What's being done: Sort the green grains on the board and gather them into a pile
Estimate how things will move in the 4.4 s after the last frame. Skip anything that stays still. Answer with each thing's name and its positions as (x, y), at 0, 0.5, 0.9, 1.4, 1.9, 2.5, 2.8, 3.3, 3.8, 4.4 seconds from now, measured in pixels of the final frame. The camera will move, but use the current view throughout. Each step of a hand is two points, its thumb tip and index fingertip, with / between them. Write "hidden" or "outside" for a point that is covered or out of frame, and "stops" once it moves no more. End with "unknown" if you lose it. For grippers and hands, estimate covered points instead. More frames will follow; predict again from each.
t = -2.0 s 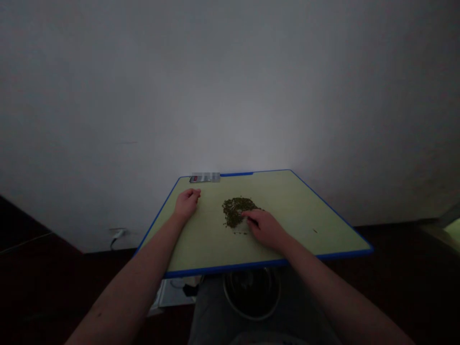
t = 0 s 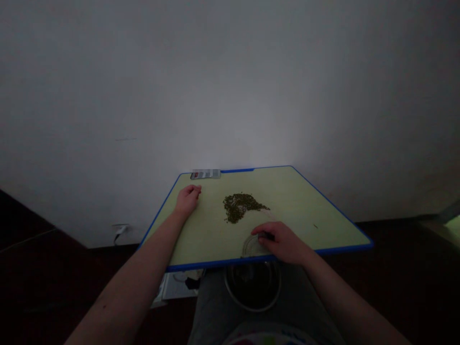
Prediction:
clear plastic protractor: (254, 245) (255, 245) (254, 244) (251, 247) (253, 245) (259, 220) (254, 214) (269, 213) (258, 217) (249, 216)
right hand: (262, 239)/(252, 235) (263, 239)/(253, 235) (262, 238)/(253, 234) (260, 241)/(249, 236) (262, 241)/(251, 235) (263, 221)/(261, 211) (259, 216)/(256, 207) (272, 216)/(270, 209) (261, 219)/(258, 212) (254, 216)/(247, 210)

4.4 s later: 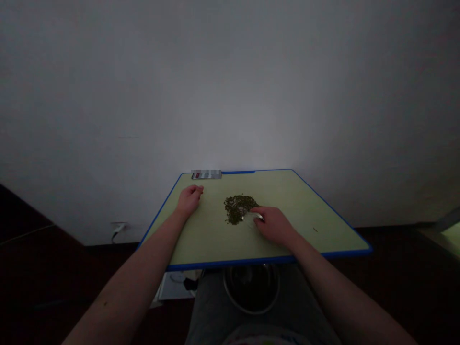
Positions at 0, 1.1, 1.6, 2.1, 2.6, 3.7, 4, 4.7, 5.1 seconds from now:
clear plastic protractor: (252, 218) (250, 219) (250, 219) (254, 223) (265, 214) (246, 222) (247, 222) (258, 225) (254, 219)
right hand: (256, 218)/(250, 211) (257, 219)/(249, 212) (257, 220)/(251, 212) (259, 220)/(253, 213) (270, 216)/(266, 209) (256, 223)/(247, 216) (255, 222)/(247, 215) (262, 222)/(258, 214) (260, 220)/(255, 212)

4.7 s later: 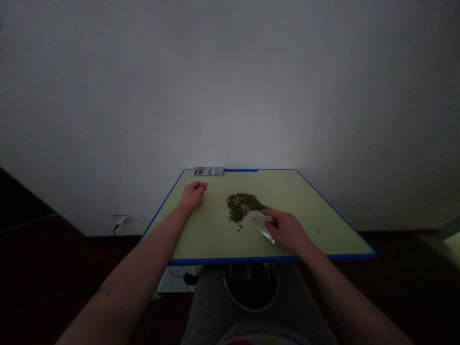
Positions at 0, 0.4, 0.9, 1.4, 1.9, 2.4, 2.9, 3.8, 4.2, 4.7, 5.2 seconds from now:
clear plastic protractor: (262, 224) (259, 218) (266, 223) (249, 221) (252, 220) (254, 218) (251, 219) (268, 213) (254, 217) (248, 220) (245, 218)
right hand: (267, 221)/(262, 213) (265, 219)/(260, 210) (271, 221)/(265, 212) (259, 223)/(250, 215) (260, 219)/(252, 212) (262, 220)/(257, 213) (258, 222)/(252, 214) (271, 215)/(268, 207) (260, 217)/(254, 210) (257, 221)/(248, 214) (250, 218)/(242, 211)

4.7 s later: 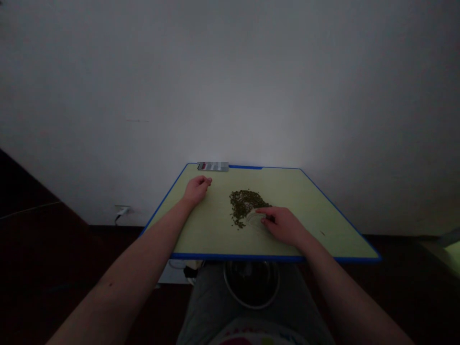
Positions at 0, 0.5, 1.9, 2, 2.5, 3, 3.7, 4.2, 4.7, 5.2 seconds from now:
clear plastic protractor: (255, 218) (252, 216) (248, 214) (247, 215) (247, 214) (245, 216) (240, 212) (231, 220) (243, 231) (256, 234)
right hand: (265, 220)/(255, 212) (258, 216)/(249, 208) (254, 214)/(243, 206) (254, 215)/(243, 209) (253, 214)/(244, 207) (251, 215)/(242, 208) (244, 211)/(235, 204) (236, 214)/(225, 213) (247, 225)/(234, 224) (265, 230)/(253, 225)

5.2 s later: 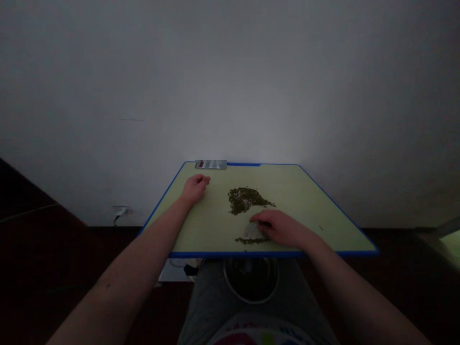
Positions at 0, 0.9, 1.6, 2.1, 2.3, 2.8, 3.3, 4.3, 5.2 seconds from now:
clear plastic protractor: (254, 231) (264, 240) (264, 243) (267, 245) (269, 239) (240, 227) (238, 239) (251, 242) (261, 249)
right hand: (262, 227)/(250, 222) (273, 238)/(260, 233) (274, 243)/(262, 234) (278, 245)/(265, 236) (279, 237)/(268, 229) (247, 224)/(237, 218) (244, 235)/(231, 232) (259, 238)/(247, 234) (270, 246)/(258, 237)

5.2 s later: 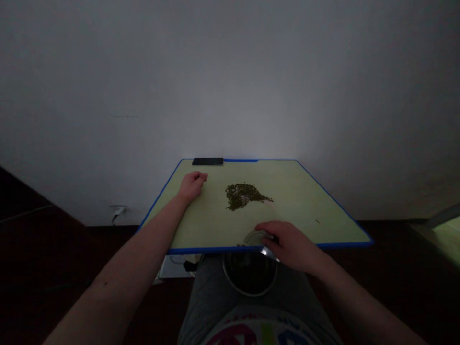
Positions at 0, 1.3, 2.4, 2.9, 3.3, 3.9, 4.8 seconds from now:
clear plastic protractor: (257, 241) (240, 236) (257, 240) (260, 216) (245, 210) (240, 205) (243, 213)
right hand: (266, 239)/(255, 230) (248, 232)/(236, 227) (266, 238)/(253, 231) (268, 217)/(261, 208) (252, 213)/(245, 204) (246, 207)/(240, 198) (251, 216)/(243, 206)

